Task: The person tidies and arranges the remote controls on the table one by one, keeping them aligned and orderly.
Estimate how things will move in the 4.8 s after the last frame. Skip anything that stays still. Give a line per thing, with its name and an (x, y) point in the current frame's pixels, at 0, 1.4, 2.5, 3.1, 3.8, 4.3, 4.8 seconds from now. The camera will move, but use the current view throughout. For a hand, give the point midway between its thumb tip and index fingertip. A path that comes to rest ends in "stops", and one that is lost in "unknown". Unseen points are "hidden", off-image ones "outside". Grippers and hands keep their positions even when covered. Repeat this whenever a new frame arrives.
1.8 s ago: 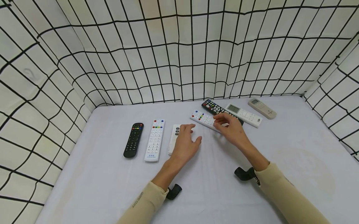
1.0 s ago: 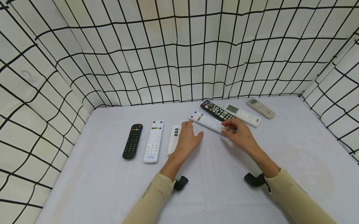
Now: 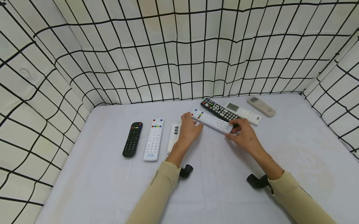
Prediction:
white remote with colored buttons: (212, 121) (211, 124) (209, 131) (207, 134) (206, 137) (203, 138) (200, 139)
right hand: (221, 129) (218, 132) (207, 143) (204, 146) (202, 149) (198, 151) (196, 151)

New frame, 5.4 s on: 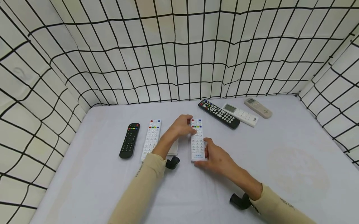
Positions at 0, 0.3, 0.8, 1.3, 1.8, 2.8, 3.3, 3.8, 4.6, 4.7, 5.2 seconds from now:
left hand: (187, 124) (187, 124) (187, 124) (187, 123) (191, 113) (192, 106) (192, 106) (194, 103) (196, 105) (197, 105) (199, 105)
right hand: (193, 151) (192, 152) (193, 152) (193, 151) (208, 140) (227, 128) (227, 127) (228, 125) (227, 125) (227, 125) (226, 130)

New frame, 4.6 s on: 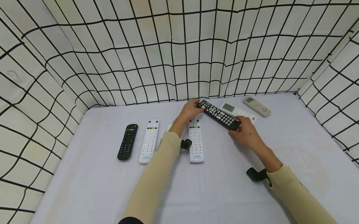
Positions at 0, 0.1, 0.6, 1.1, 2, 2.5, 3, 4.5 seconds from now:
long black remote with white buttons: (218, 115) (219, 115) (219, 118) (220, 122) (222, 129) (220, 132) (219, 134) (217, 138)
left hand: (194, 105) (195, 105) (197, 105) (201, 106) (209, 112) (209, 114) (208, 117) (207, 121)
right hand: (225, 125) (226, 125) (224, 130) (220, 133) (220, 143) (217, 145) (215, 148) (213, 153)

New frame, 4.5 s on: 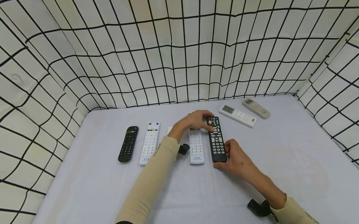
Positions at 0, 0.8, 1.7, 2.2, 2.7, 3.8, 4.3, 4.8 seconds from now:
white remote with display: (238, 116) (238, 116) (238, 116) (239, 116) (238, 117) (239, 121) (239, 124) (239, 125)
left hand: (207, 122) (210, 115) (215, 111) (216, 112) (215, 112) (221, 111) (224, 114) (224, 115)
right hand: (213, 154) (231, 131) (244, 124) (245, 121) (243, 124) (239, 132) (235, 133) (236, 135)

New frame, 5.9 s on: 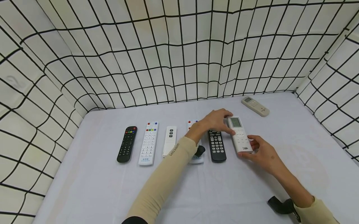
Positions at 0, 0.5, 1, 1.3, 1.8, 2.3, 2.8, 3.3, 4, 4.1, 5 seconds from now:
left hand: (226, 123) (224, 125) (224, 125) (224, 124) (224, 124) (224, 124) (226, 121) (227, 113) (225, 111) stops
right hand: (236, 145) (236, 146) (236, 148) (236, 148) (236, 148) (235, 148) (238, 138) (249, 126) (257, 117) (258, 116) (254, 112)

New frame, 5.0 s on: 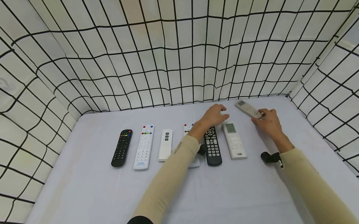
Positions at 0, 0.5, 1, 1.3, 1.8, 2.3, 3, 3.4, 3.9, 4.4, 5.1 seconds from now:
small beige remote with display: (248, 110) (247, 111) (245, 114) (243, 114) (243, 115) (243, 114) (247, 118) (249, 122) (251, 125) (251, 128) (252, 132)
left hand: (220, 112) (221, 110) (222, 113) (222, 113) (224, 114) (223, 110) (233, 111) (237, 115) (239, 118) (240, 120) (241, 124)
right hand: (249, 115) (248, 115) (246, 116) (245, 117) (244, 118) (244, 120) (241, 124) (243, 127) (246, 132) (247, 136) (247, 140)

